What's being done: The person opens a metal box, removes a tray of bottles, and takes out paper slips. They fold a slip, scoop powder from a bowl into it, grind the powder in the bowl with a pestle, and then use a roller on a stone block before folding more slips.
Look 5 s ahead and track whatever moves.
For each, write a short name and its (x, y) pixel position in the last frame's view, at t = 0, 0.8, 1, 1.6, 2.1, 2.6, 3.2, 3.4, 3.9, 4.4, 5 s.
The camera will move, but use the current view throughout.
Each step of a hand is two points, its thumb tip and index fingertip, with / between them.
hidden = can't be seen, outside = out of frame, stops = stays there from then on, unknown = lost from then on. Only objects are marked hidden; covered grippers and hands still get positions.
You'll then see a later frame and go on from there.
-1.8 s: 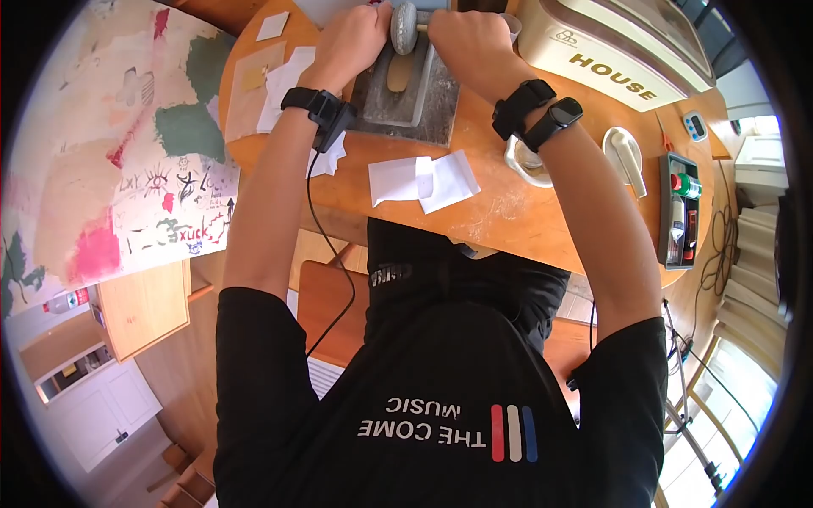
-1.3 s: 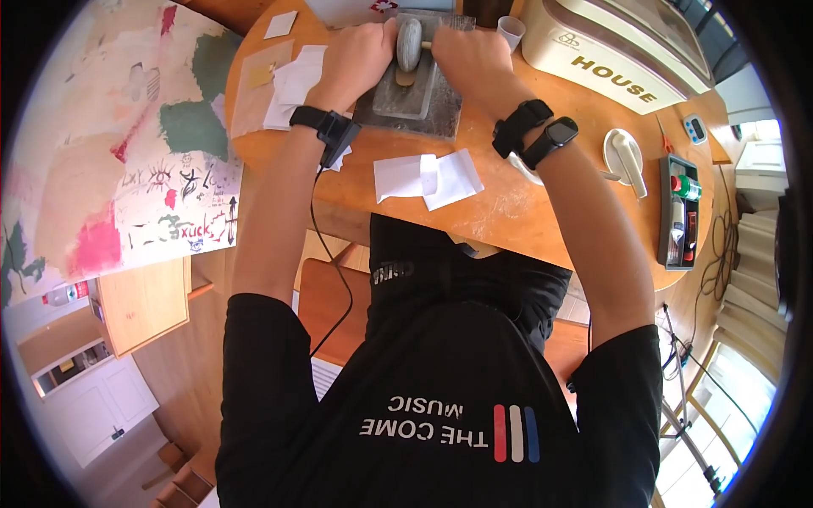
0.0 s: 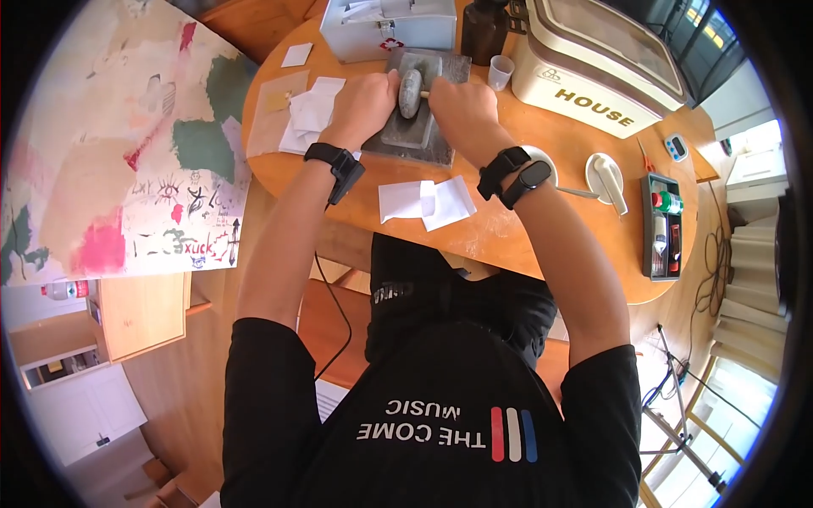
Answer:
stone roller wheel with wooden axle: (410, 93) (411, 84) (412, 82) (416, 78) (415, 73) (413, 84) (408, 97) (408, 100) (409, 100) (416, 83) (412, 93)
left hand: (397, 73)/(382, 96) (399, 65)/(384, 87) (400, 63)/(386, 85) (401, 58)/(388, 78) (401, 54)/(390, 76) (401, 63)/(387, 85) (395, 79)/(379, 103) (394, 79)/(379, 104) (395, 81)/(381, 105) (401, 61)/(387, 87) (398, 73)/(384, 102)
right hand: (445, 108)/(447, 102) (449, 100)/(449, 92) (451, 98)/(451, 90) (453, 94)/(453, 85) (452, 82)/(453, 79) (448, 94)/(450, 91) (444, 108)/(447, 105) (444, 109)/(446, 107) (445, 114)/(445, 109) (450, 98)/(451, 92) (449, 107)/(449, 101)

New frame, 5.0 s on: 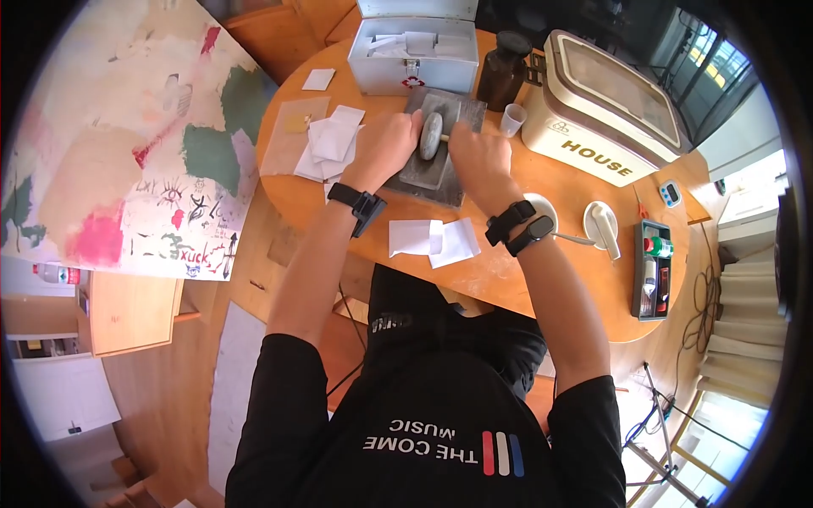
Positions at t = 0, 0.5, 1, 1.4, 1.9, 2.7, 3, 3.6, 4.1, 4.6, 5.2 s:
left hand: (421, 114)/(403, 140) (418, 120)/(401, 142) (427, 102)/(407, 124) (419, 123)/(400, 146) (428, 99)/(408, 122) (424, 109)/(407, 130) (427, 98)/(410, 118) (422, 116)/(401, 138) (423, 112)/(407, 131) (423, 117)/(402, 136) (425, 110)/(405, 129)

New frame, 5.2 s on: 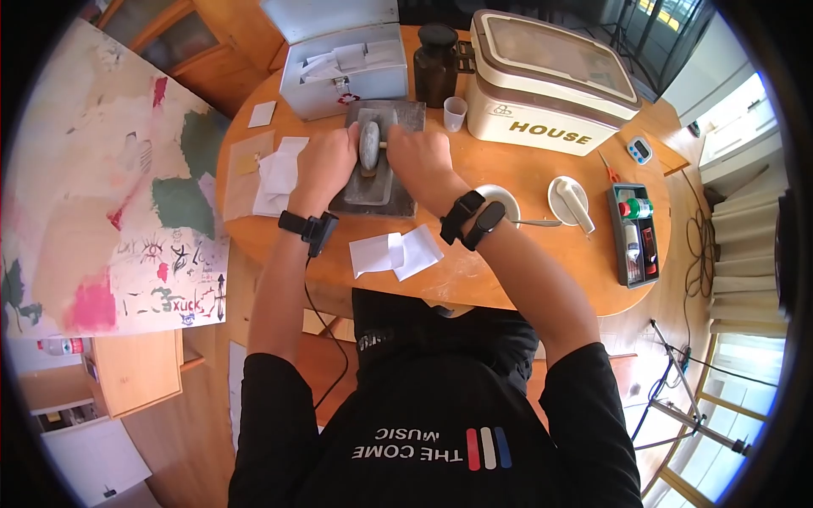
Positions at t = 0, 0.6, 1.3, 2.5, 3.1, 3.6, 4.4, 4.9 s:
stone roller wheel with wooden axle: (370, 145) (370, 140) (368, 154) (592, 171) (569, 194) (563, 193) stops
left hand: (358, 127)/(345, 150) (359, 118)/(347, 142) (354, 139)/(342, 162) (383, 156)/(366, 130) (396, 174)/(365, 131) (393, 173)/(365, 134) (396, 174)/(367, 131) (395, 184)/(366, 135)
right hand: (402, 153)/(405, 147) (404, 152)/(405, 144) (400, 162)/(403, 158) (595, 190)/(582, 150) (575, 208)/(568, 184) (564, 202)/(567, 182) (581, 207)/(593, 182) (561, 275)/(566, 275)

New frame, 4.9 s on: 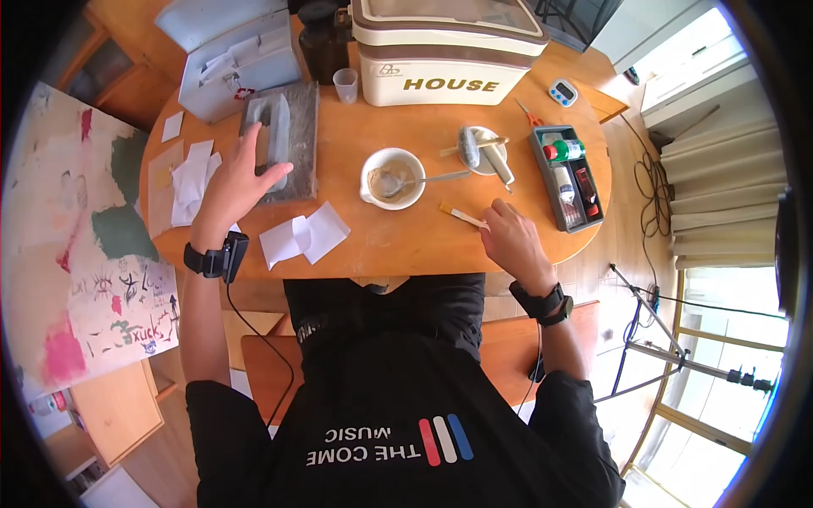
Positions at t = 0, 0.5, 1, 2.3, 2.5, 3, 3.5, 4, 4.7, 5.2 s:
small wooden-handled brush: (465, 217) (498, 202) (275, 137) (254, 138) (251, 129) (256, 144) (258, 116) (255, 129) (251, 132) (252, 151)
left hand: (284, 167)/(254, 125) (281, 184)/(239, 138) (277, 187)/(238, 140) (278, 190)/(239, 139) (277, 189)/(240, 141) (279, 189)/(239, 139) (280, 190)/(238, 140) (279, 189)/(240, 150) (280, 189)/(239, 145) (277, 187)/(239, 138)
right hand: (485, 230)/(491, 229) (522, 221)/(521, 219) (295, 124)/(288, 117) (265, 135)/(252, 131) (266, 121)/(253, 118) (247, 133)/(248, 133) (273, 110)/(257, 108) (265, 122)/(250, 120) (256, 127)/(245, 125) (250, 148)/(238, 149)

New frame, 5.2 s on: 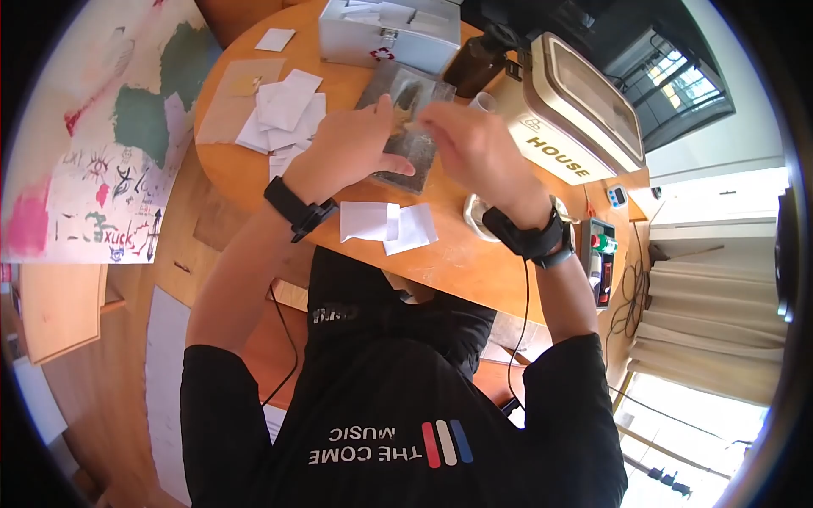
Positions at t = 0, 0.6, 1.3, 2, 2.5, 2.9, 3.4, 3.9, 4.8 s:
small wooden-handled brush: (414, 126) (534, 177) (532, 250) (533, 257) (533, 257) (533, 257) hidden hidden hidden
small thin metal spoon: hidden hidden hidden (562, 237) (570, 263) (595, 266) (474, 138) (440, 118) (419, 102)
small white paper envelope: hidden hidden hidden hidden hidden hidden hidden (269, 101) (271, 81)
left hand: (407, 170)/(383, 99) (400, 167)/(390, 96) (396, 167)/(401, 98) (402, 166)/(385, 95) (410, 171)/(395, 101) (408, 172)/(378, 104) (319, 115)/(298, 93) (251, 100)/(248, 101) (251, 64)/(248, 66)
right hand: (435, 128)/(426, 121) (560, 226)/(562, 200) (549, 266)/(553, 269) (566, 251)/(572, 246) (578, 285)/(574, 280) (595, 298)/(593, 290) (502, 162)/(493, 151) (454, 113)/(446, 108) (433, 94)/(424, 90)

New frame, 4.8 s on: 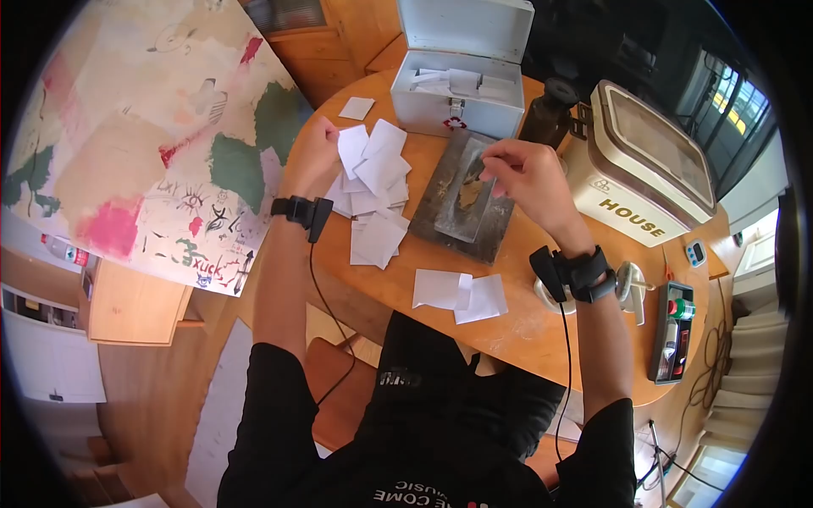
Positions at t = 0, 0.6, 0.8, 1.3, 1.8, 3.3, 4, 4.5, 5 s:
small thin metal spoon: (481, 173) (483, 189) (486, 178) (486, 177) (477, 178) (490, 164) (485, 177) (483, 159) (489, 169)
small white paper envelope: (352, 150) (422, 200) (438, 191) (401, 208) (426, 215) (445, 203) (441, 210) (451, 195) (439, 196)
left hand: (332, 132)/(330, 134) (395, 173)/(398, 172) (414, 172)/(424, 168) (381, 198)/(390, 189) (406, 194)/(417, 163) (439, 233)/(435, 172) (436, 238)/(431, 181) (452, 225)/(442, 168) (445, 225)/(426, 175)
right hand: (493, 164)/(486, 160) (498, 192)/(494, 186) (502, 178)/(498, 174) (498, 173)/(496, 170) (491, 185)/(486, 182) (504, 146)/(495, 151) (500, 153)/(494, 161) (496, 134)/(489, 148) (509, 147)/(500, 154)

